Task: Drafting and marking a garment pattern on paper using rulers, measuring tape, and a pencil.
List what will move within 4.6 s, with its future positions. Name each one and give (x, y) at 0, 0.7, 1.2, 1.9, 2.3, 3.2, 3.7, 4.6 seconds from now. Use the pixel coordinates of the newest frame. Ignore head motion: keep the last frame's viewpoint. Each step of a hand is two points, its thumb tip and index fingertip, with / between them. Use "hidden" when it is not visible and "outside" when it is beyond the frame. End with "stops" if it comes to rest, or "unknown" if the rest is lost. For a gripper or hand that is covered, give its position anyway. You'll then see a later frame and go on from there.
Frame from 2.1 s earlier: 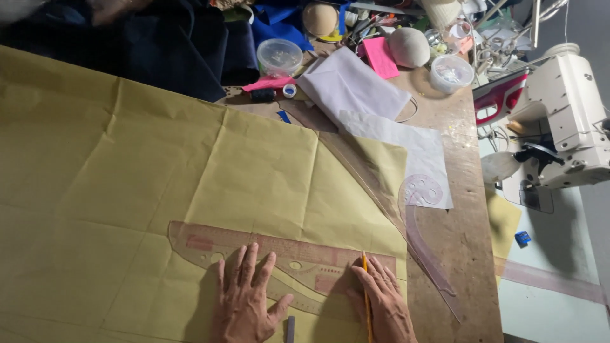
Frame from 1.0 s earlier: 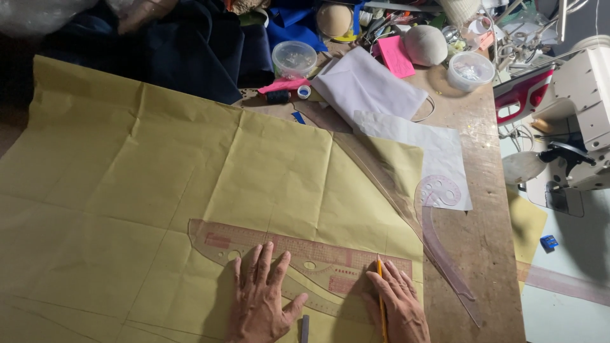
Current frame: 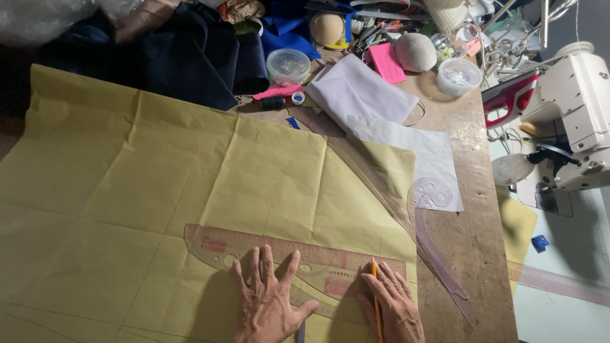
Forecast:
clear pink curved pattern ruler: (296, 268) (296, 267) (295, 271) (295, 271) (291, 270) (244, 288) (151, 253) (139, 244)
yellow pencil: (377, 300) (397, 312) (288, 230) (396, 243) (410, 249) (333, 310) (241, 272) (248, 268)
left hand: (319, 305)/(296, 250) (320, 305)/(302, 252) (316, 307)/(297, 257) (320, 304)/(304, 251) (316, 304)/(307, 252) (259, 319)/(239, 268) (165, 276)/(141, 228) (145, 269)/(135, 223)
right hand: (361, 295)/(365, 275) (381, 286)/(377, 261) (280, 228)/(274, 230) (387, 241)/(386, 250) (405, 248)/(409, 257) (319, 325)/(325, 298) (223, 290)/(231, 264) (219, 287)/(236, 261)

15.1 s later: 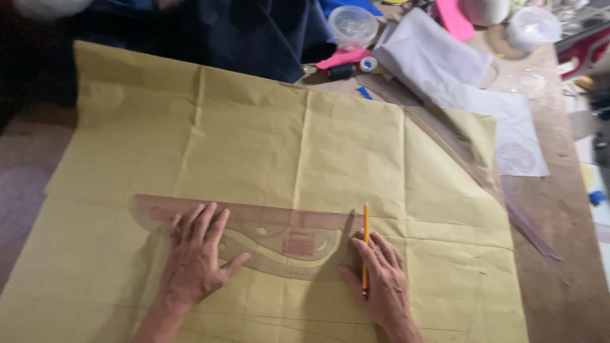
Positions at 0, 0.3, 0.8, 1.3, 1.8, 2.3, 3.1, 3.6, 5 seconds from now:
clear pink curved pattern ruler: (250, 233) (246, 233) (251, 232) (249, 232) (250, 231) (253, 232) (248, 245) (161, 225) (157, 219)
yellow pencil: (366, 250) (366, 249) (366, 248) (366, 249) (372, 249) (289, 190) (388, 237) (267, 233) (280, 232)
left hand: (246, 256)/(225, 210) (245, 257)/(225, 210) (247, 255)/(230, 209) (248, 254)/(238, 212) (288, 265)/(264, 208) (284, 263)/(263, 210) (279, 275)/(251, 224) (167, 224)/(109, 196) (167, 222)/(116, 190)
right hand: (342, 269)/(353, 242) (343, 266)/(353, 241) (342, 267)/(354, 240) (343, 266)/(355, 240) (348, 268)/(360, 234) (283, 187)/(278, 187) (379, 254)/(366, 248) (260, 255)/(255, 231) (262, 256)/(264, 234)

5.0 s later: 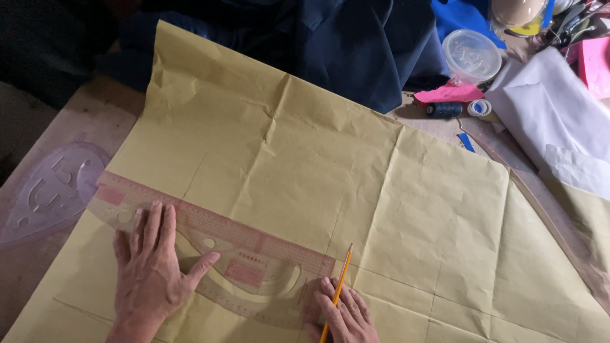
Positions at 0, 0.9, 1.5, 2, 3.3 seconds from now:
clear pink curved pattern ruler: (205, 250) (205, 249) (205, 248) (207, 247) (190, 259)
yellow pencil: (336, 293) (338, 288) (337, 288) (339, 290) (132, 188)
right hand: (310, 317)/(318, 292) (308, 322)/(318, 295) (309, 316)/(317, 293) (310, 313)/(319, 293) (127, 189)/(126, 189)

